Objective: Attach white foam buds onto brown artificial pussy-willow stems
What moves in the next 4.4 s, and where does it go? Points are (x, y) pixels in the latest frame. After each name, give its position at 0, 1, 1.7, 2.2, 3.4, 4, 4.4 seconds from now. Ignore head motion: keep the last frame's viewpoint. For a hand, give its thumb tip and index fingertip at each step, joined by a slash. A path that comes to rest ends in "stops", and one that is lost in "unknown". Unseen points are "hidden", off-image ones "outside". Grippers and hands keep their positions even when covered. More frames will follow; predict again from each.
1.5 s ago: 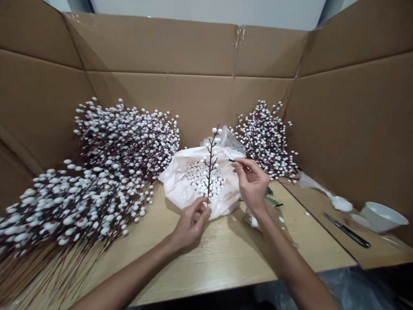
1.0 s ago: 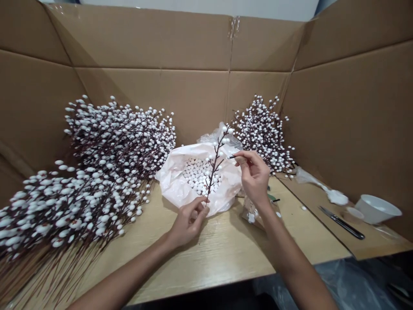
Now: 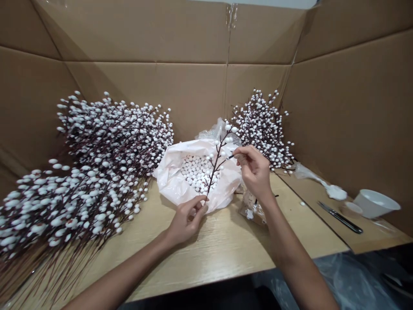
brown pussy-willow stem: (216, 164) (217, 165) (216, 162) (205, 161) (199, 156) stops
small black glue applicator stick: (233, 156) (232, 157) (237, 152) (230, 143) (205, 123) (204, 124) (213, 118)
right hand: (240, 159)/(233, 157) (238, 158)/(233, 158) (243, 152)/(239, 152) (233, 144)/(233, 143) (214, 124)/(210, 124) (212, 124)/(209, 124) (218, 119)/(218, 118)

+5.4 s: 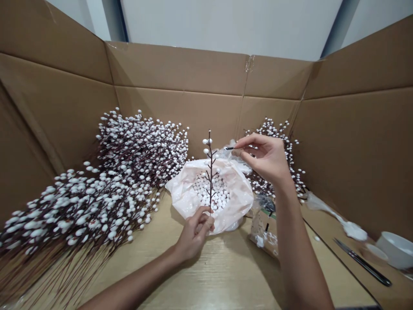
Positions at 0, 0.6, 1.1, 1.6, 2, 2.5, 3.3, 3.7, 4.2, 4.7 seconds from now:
brown pussy-willow stem: (211, 171) (213, 172) (213, 172) (212, 172) (213, 171) (213, 171) (219, 174) stops
small black glue applicator stick: (230, 148) (228, 148) (227, 147) (225, 148) (226, 147) (228, 147) (244, 131) stops
right hand: (236, 152)/(236, 151) (234, 146)/(235, 149) (231, 146)/(233, 148) (231, 148)/(232, 147) (231, 150)/(231, 147) (232, 150)/(234, 147) (250, 132)/(251, 132) stops

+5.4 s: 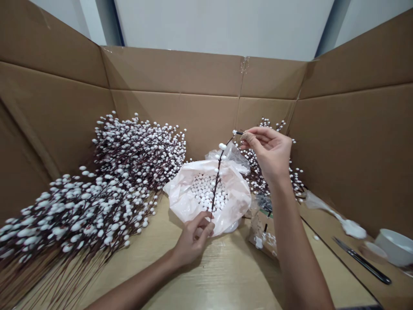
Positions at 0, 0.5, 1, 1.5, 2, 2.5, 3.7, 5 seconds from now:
brown pussy-willow stem: (217, 176) (217, 176) (217, 175) (213, 174) (211, 170) (211, 170) (212, 174) (197, 102)
small black glue applicator stick: (239, 133) (239, 133) (241, 131) (284, 146) (297, 238) (299, 247) (295, 258) hidden
left hand: (213, 224)/(213, 222) (213, 224)/(213, 220) (213, 223)/(214, 221) (213, 223)/(212, 220) (215, 225)/(212, 217) (215, 225)/(213, 217) (214, 226)/(215, 220) (205, 209)/(199, 212)
right hand: (244, 134)/(246, 134) (244, 135)/(247, 134) (244, 134)/(247, 133) (284, 144)/(282, 144) (309, 238)/(296, 237) (301, 246)/(299, 248) (206, 204)/(205, 206) (201, 144)/(202, 153)

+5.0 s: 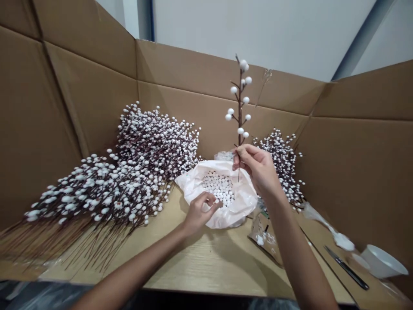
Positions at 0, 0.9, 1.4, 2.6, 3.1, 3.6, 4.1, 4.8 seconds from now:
brown pussy-willow stem: (240, 116) (276, 118) (272, 116) (240, 111) (239, 111) (232, 116) (229, 117) (226, 119)
left hand: (220, 203)/(214, 205) (225, 187)/(227, 186) (223, 187)/(230, 185) (234, 149)/(229, 134) (238, 152)/(237, 136) (242, 156)/(239, 142) (243, 156)/(236, 143) (243, 158)/(234, 145)
right hand: (237, 150)/(234, 156) (269, 138)/(266, 145) (267, 140)/(263, 146) (253, 155)/(248, 153) (253, 157)/(248, 155) (250, 160)/(244, 158) (248, 158)/(242, 159) (245, 157)/(238, 158)

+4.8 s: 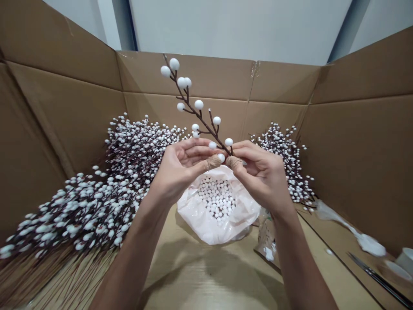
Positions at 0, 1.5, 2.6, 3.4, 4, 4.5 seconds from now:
brown pussy-willow stem: (199, 116) (170, 126) (196, 141) (206, 149) (216, 151) (212, 155)
white foam bud: (221, 158) (173, 172) (187, 185) (188, 186) (194, 189) (190, 189)
white foam bud: hidden hidden hidden (240, 149) (234, 154) (230, 157)
left hand: (226, 163)/(216, 147) (187, 137)/(171, 132) (207, 155)/(194, 135) (212, 162)/(198, 136) (223, 168)/(204, 140) (221, 168)/(200, 140)
right hand: (230, 161)/(221, 163) (202, 183)/(196, 184) (211, 208)/(210, 204) (240, 150)/(242, 135) (239, 147)/(238, 149) (232, 152)/(234, 153)

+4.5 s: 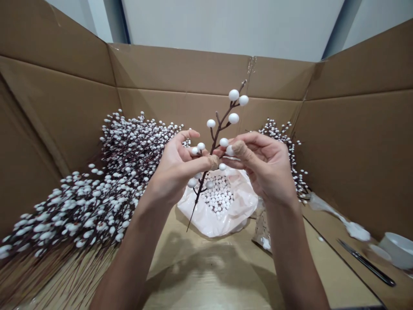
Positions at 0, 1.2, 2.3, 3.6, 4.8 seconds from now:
brown pussy-willow stem: (212, 150) (212, 150) (207, 153) (194, 151) (193, 147)
white foam bud: (230, 151) (227, 151) (219, 152) (202, 129) (200, 140)
left hand: (221, 161)/(200, 135) (227, 162)/(198, 133) (221, 157)/(190, 131) (196, 142)/(180, 130) (173, 122)/(173, 117)
right hand: (232, 145)/(234, 146) (227, 144)/(228, 147) (220, 147)/(221, 148) (191, 200)/(195, 201) (198, 192)/(204, 197)

